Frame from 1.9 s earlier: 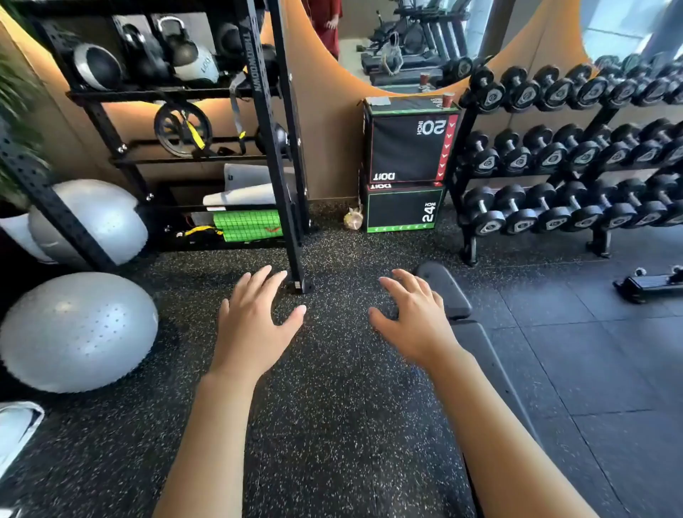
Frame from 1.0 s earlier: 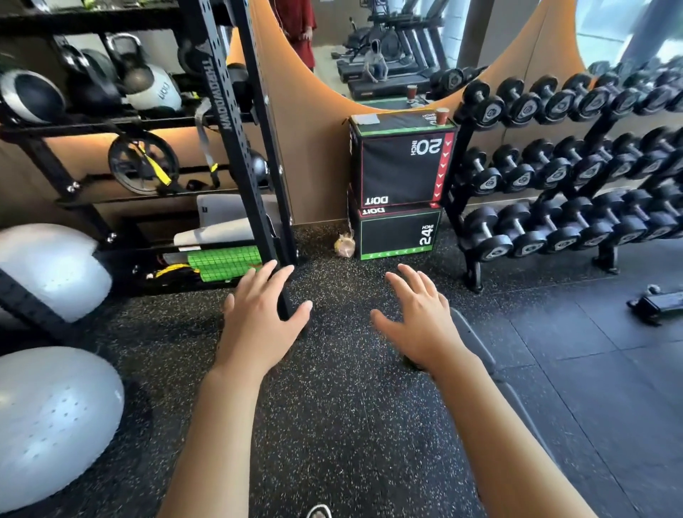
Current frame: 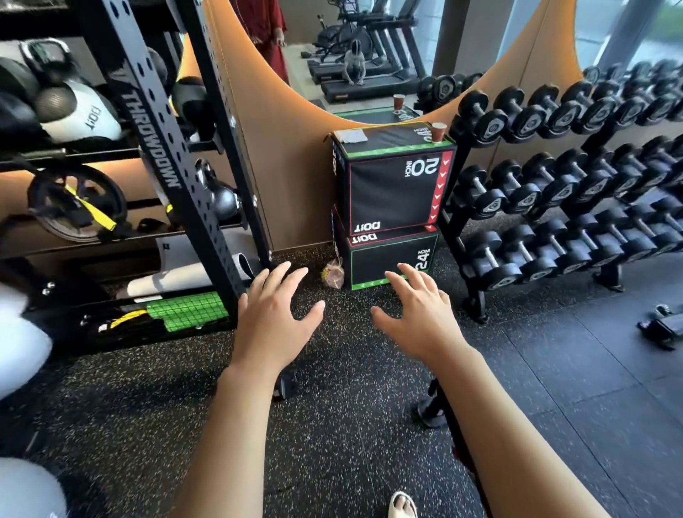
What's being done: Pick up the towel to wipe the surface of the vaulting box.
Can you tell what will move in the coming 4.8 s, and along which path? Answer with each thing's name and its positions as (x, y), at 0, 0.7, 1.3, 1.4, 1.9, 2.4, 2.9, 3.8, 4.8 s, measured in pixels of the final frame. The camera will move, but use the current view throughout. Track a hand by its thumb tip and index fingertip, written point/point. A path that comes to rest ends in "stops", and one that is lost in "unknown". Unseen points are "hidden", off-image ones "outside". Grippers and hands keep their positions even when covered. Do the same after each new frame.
left hand: (320, 299)/(303, 265) (360, 208)/(348, 188) (330, 158)/(326, 143) (331, 157)/(327, 143) (358, 143)/(354, 131) (374, 125)/(369, 116) (362, 116)/(358, 107) (356, 130)/(352, 125) (351, 141)/(350, 137)
right hand: (373, 306)/(389, 270) (396, 219)/(406, 202) (357, 170)/(368, 159) (357, 168)/(368, 158) (380, 148)/(387, 139) (395, 132)/(400, 126) (381, 121)/(386, 116) (368, 128)/(369, 125) (361, 139)/(356, 137)

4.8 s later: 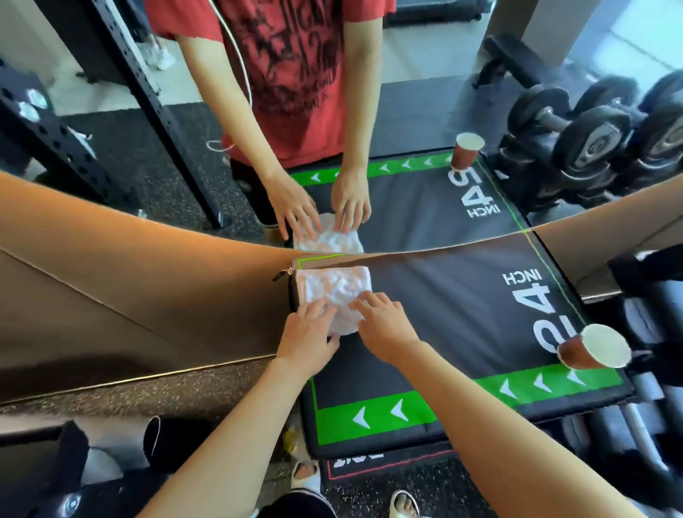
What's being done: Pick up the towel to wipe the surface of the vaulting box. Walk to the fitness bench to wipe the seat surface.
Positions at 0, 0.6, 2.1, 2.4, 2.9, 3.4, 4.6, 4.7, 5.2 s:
small white towel: (335, 293) (370, 343) (374, 364) (397, 369) (447, 379) outside hidden hidden hidden
left hand: (335, 336)/(334, 309) (345, 389)/(357, 369) (335, 408)/(340, 396) (357, 403)/(361, 389) (401, 384)/(410, 369) (477, 505)/(496, 491) unknown
right hand: (364, 324)/(352, 306) (381, 396)/(381, 375) (367, 399)/(364, 382) (398, 382)/(400, 373) (450, 392)/(459, 379) outside unknown

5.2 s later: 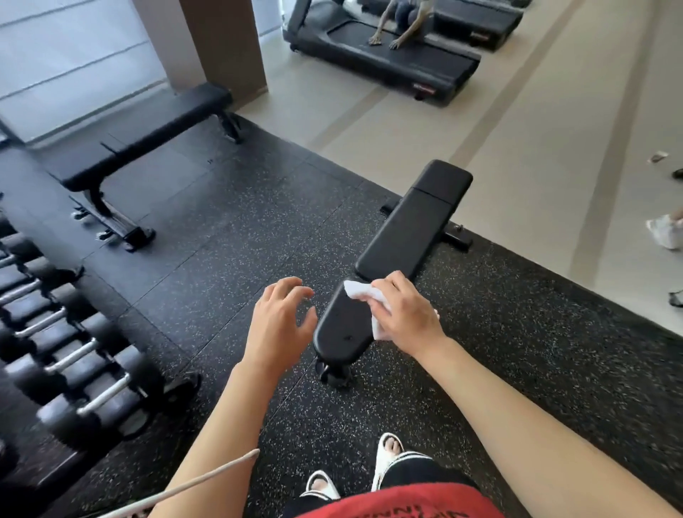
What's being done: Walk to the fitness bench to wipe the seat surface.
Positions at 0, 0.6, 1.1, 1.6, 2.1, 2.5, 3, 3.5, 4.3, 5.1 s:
small white towel: (370, 296) (394, 256) (380, 267) (348, 289) (332, 304) (326, 312) (335, 344) (311, 341) (333, 350) (343, 334)
left hand: (311, 310)/(308, 295) (348, 273)/(342, 263) (338, 290)/(332, 281) (324, 318)/(317, 310) (335, 345)/(320, 335) (336, 355)/(319, 344) (340, 364)/(320, 353) (340, 363)/(321, 358) (343, 365)/(323, 356) (326, 346)/(322, 338)
right hand: (372, 298)/(375, 291) (396, 257)/(396, 250) (378, 268)/(375, 266) (348, 293)/(348, 285) (333, 304)/(331, 300) (329, 312)/(325, 308) (340, 350)/(334, 346) (312, 344)/(312, 341) (337, 356)/(329, 352) (348, 339)/(341, 334)

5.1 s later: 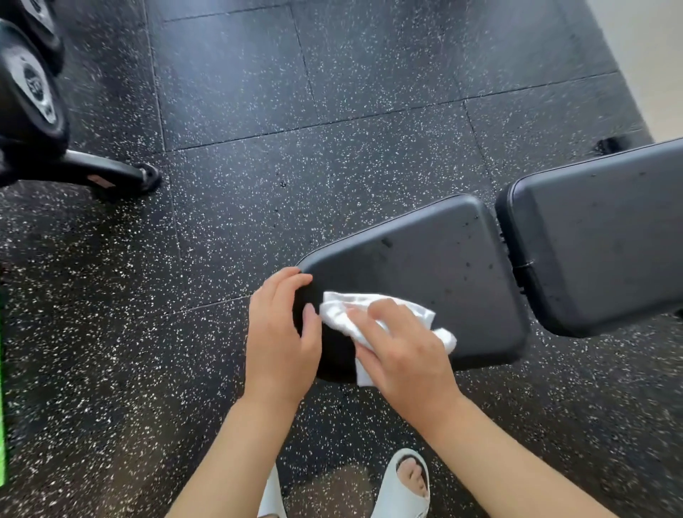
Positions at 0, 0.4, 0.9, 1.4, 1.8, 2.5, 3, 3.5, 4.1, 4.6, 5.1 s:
small white towel: (363, 315) (365, 224) (413, 208) (424, 229) (361, 268) (400, 316) (398, 224) (431, 207) (436, 216) (446, 278) (475, 264)
left hand: (304, 309)/(309, 284) (332, 302)/(314, 266) stops
right hand: (362, 336)/(356, 311) (361, 226)/(366, 224) (411, 217)/(413, 211) (424, 231)/(427, 224) (365, 281)/(369, 272) (401, 337)/(397, 318) (399, 236)/(402, 228) (431, 209)/(435, 205) (439, 219)/(439, 210) (451, 291)/(442, 272) (482, 275)/(479, 257)

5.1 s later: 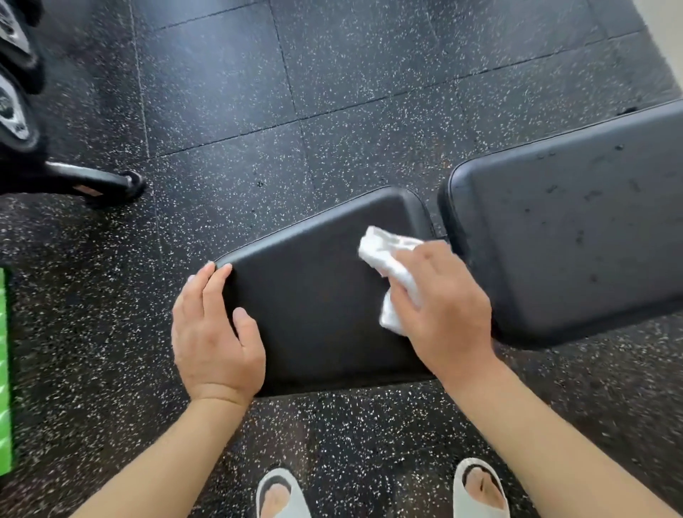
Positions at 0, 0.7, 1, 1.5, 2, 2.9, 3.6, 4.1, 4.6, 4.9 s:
small white towel: (394, 265) (355, 317) (365, 226) (249, 248) (225, 244) (237, 239) (225, 244) (307, 212) (171, 329) (202, 263)
left hand: (237, 310)/(221, 269) (236, 310)/(220, 270) (235, 309)/(219, 269) (236, 310)/(221, 275) (260, 326)/(240, 299) (293, 281)/(249, 273) (294, 285)/(252, 274) (269, 329)/(252, 293) (243, 396)/(233, 373) (239, 394)/(223, 364)
right hand: (402, 277)/(398, 256) (358, 334)/(352, 314) (368, 236)/(367, 223) (253, 259)/(257, 248) (222, 253)/(240, 249) (227, 232)/(243, 235) (221, 239)/(238, 240) (296, 210)/(306, 217) (180, 349)/(183, 337) (192, 264)/(216, 260)

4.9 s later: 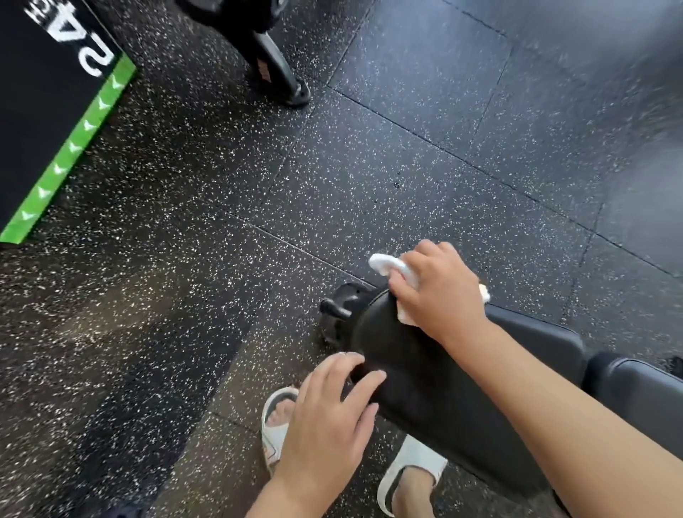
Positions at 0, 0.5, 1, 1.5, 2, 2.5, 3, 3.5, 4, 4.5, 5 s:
small white towel: (401, 273) (422, 365) (479, 411) (553, 459) (583, 370) (556, 441) (524, 493) (506, 490) (390, 404) (535, 485) (468, 442)
left hand: (372, 403)/(377, 373) (350, 389)/(363, 373) (442, 395)/(459, 385) (516, 393)/(541, 369) (509, 386)/(538, 369) (499, 381)/(541, 371) (500, 381)/(537, 370) stops
right hand: (395, 269)/(412, 279) (418, 386)/(415, 367) (473, 433)/(477, 414) (541, 471)/(561, 452) (583, 378)/(584, 373) (548, 449)/(559, 444) (509, 492)/(534, 497) (495, 487)/(513, 496) (368, 391)/(404, 415) (519, 484)/(532, 493) (450, 438)/(479, 437)

